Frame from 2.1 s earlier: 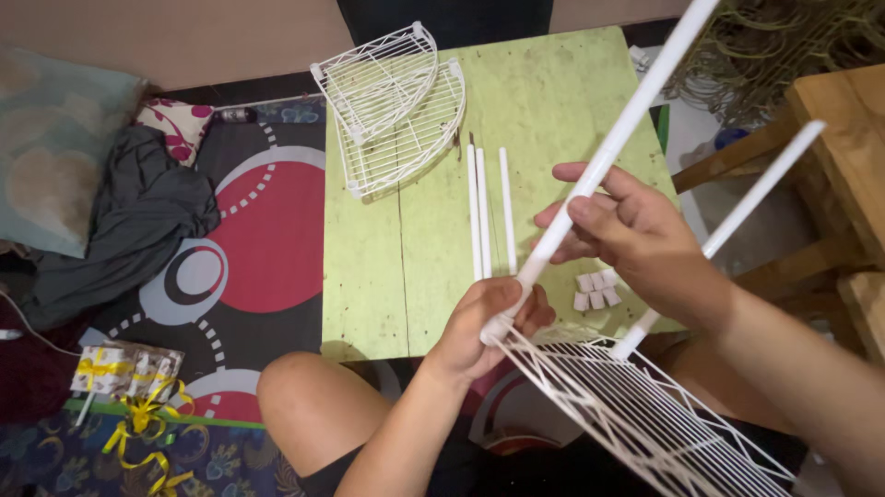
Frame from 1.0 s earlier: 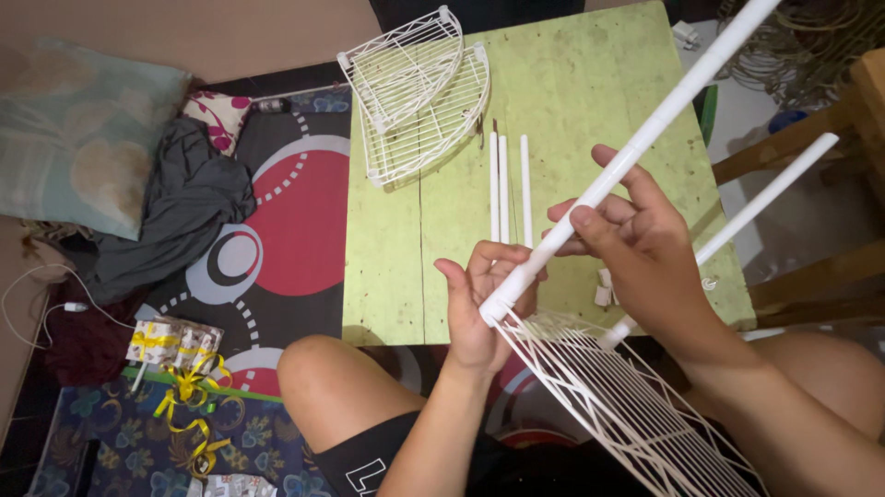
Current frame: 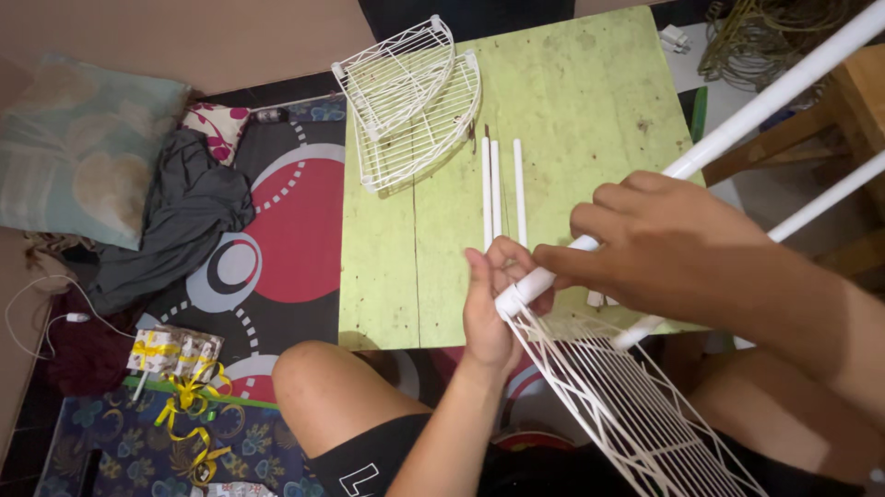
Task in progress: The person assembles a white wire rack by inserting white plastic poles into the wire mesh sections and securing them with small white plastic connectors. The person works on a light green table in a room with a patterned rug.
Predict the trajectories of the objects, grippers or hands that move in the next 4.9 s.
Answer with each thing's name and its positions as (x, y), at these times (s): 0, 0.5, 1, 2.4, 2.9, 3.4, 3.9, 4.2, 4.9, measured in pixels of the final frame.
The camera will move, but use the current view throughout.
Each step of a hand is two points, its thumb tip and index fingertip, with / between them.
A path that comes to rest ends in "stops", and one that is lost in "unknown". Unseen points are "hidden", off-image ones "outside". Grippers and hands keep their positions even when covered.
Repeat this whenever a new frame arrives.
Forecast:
white wire shelf with attached poles: (625, 407) (626, 388) (619, 385) (571, 363) (566, 377) (565, 386) (563, 394) (558, 395) (567, 396)
left hand: (467, 249)/(525, 266) (488, 289)/(541, 274) (479, 315)/(526, 268) (477, 276)/(519, 258) (482, 323)/(519, 273) (486, 345)/(519, 289) (492, 357)/(517, 300) (488, 367)/(513, 298) (500, 375)/(518, 305)
right hand: (595, 279)/(543, 253) (645, 278)/(568, 241) (592, 287)/(582, 266) (580, 274)/(575, 259) (588, 307)/(567, 280) (591, 331)/(581, 300) (603, 338)/(585, 312) (605, 345)/(567, 313) (570, 364)/(536, 326)

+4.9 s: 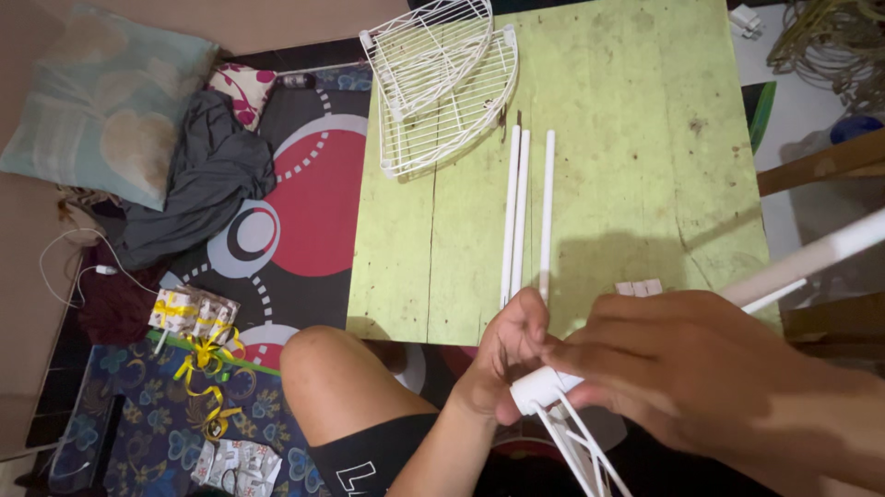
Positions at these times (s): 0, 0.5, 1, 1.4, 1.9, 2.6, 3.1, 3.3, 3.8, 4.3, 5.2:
white wire shelf with attached poles: (578, 445) (563, 396) (472, 388) (469, 408) (477, 407) (493, 406) (485, 423) (486, 424) (492, 415) stops
left hand: (507, 412)/(535, 332) (469, 272)/(557, 245) (389, 243)/(485, 276) (431, 171)/(496, 231) (427, 177)/(494, 227) (456, 195)/(504, 238) (454, 181)/(506, 229) (456, 184)/(502, 228) (456, 190)/(498, 235) stops
right hand: (586, 409)/(552, 361) (574, 303)/(561, 251) (491, 315)/(505, 265) (516, 332)/(499, 272) (550, 328)/(565, 295) (565, 344)/(582, 301) (505, 353)/(495, 313) (506, 362)/(495, 312) (568, 336)/(584, 299) (555, 336)/(570, 297) (564, 350)/(552, 291)

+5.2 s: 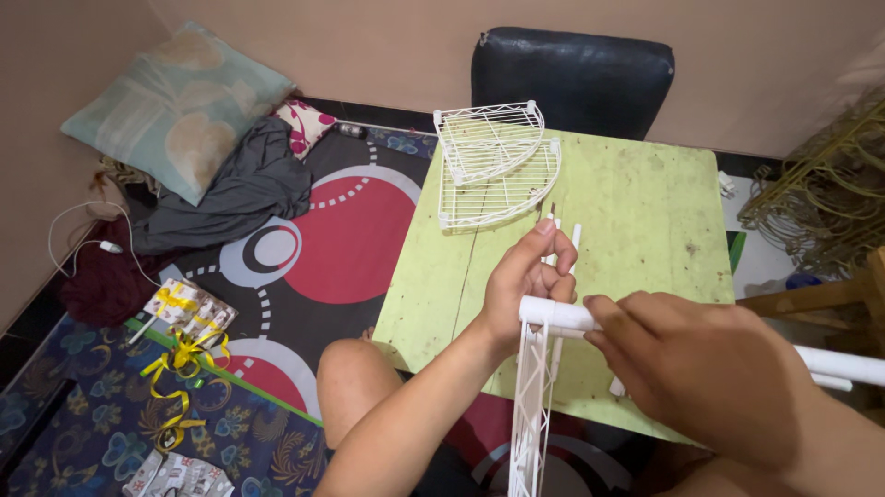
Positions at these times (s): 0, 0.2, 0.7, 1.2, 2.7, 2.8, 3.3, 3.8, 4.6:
white wire shelf with attached poles: (531, 407) (535, 408) (536, 409) (511, 393) (510, 388) (512, 391) (516, 397) stops
left hand: (538, 223)/(560, 267) (546, 222)/(566, 265) (550, 222)/(569, 266) (489, 199)/(516, 241) (491, 185)/(518, 229) (496, 187)/(522, 229) (508, 192)/(533, 234) stops
right hand: (601, 360)/(599, 313) (564, 345)/(579, 301) (562, 349)/(577, 324) (649, 402)/(669, 397) (554, 330)/(562, 314) (552, 335)/(560, 317) (554, 339)/(558, 324) (553, 345)/(558, 322) (565, 349)/(560, 317)

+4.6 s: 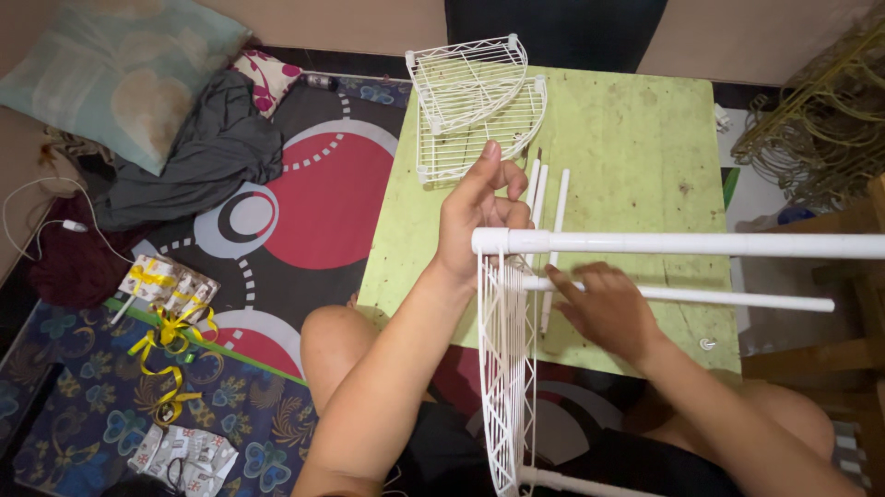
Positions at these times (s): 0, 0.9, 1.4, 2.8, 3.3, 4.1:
white wire shelf with attached poles: (507, 359) (474, 318) (465, 303) (514, 292) (550, 256) (574, 271)
left hand: (482, 143)/(514, 189) (393, 86)/(432, 135) (337, 77)/(386, 122) (447, 142)/(462, 163) (491, 163)/(477, 168) (601, 188)/(589, 89)
right hand: (558, 302)/(552, 270) (570, 476)/(556, 449) (592, 468)/(552, 443) (586, 443)/(570, 410) (653, 285)/(640, 256) (650, 232)/(642, 174)

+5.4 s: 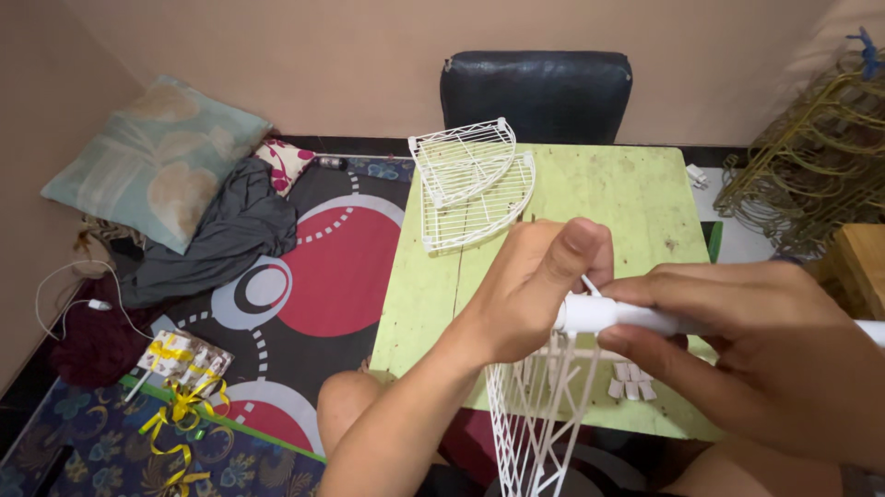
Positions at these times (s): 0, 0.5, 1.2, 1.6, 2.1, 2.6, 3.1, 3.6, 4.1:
white wire shelf with attached poles: (539, 393) (526, 395) (535, 411) (525, 411) (526, 411) (516, 386) (514, 378) (520, 385) (529, 386)
left hand: (576, 229)/(592, 285) (572, 242)/(562, 242) (575, 288)/(564, 281) (572, 293)/(561, 279) (560, 289)/(551, 273) (531, 242)/(535, 241) (530, 234)/(525, 238) (544, 254)/(534, 249) (551, 258)/(541, 255)
right hand: (614, 341)/(596, 295) (627, 346)/(615, 304) (604, 369)/(585, 303) (593, 377)/(580, 321) (582, 387)/(569, 318) (561, 320)/(557, 286) (570, 323)/(569, 275) (566, 334)/(567, 288) (570, 345)/(578, 300)

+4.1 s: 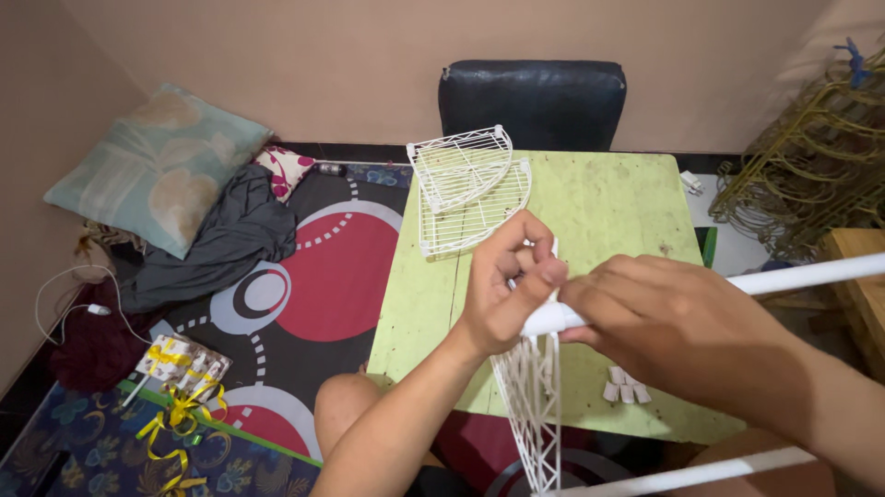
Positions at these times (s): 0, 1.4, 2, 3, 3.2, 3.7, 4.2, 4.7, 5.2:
white wire shelf with attached poles: (530, 393) (506, 409) (522, 397) (518, 398) (522, 397) (520, 396) (499, 370) (513, 388) (539, 373)
left hand: (551, 267)/(542, 264) (550, 284)/(542, 277) (526, 227)/(547, 244) (551, 242)/(551, 253) (550, 240)/(550, 254) (544, 239)/(545, 255) (366, 185)/(412, 205) (349, 204)/(422, 212) (356, 219)/(424, 218)
right hand: (570, 352)/(578, 308) (568, 377)/(556, 334) (608, 346)/(593, 296) (572, 345)/(575, 298) (568, 340)/(572, 299) (568, 344)/(565, 292) unknown

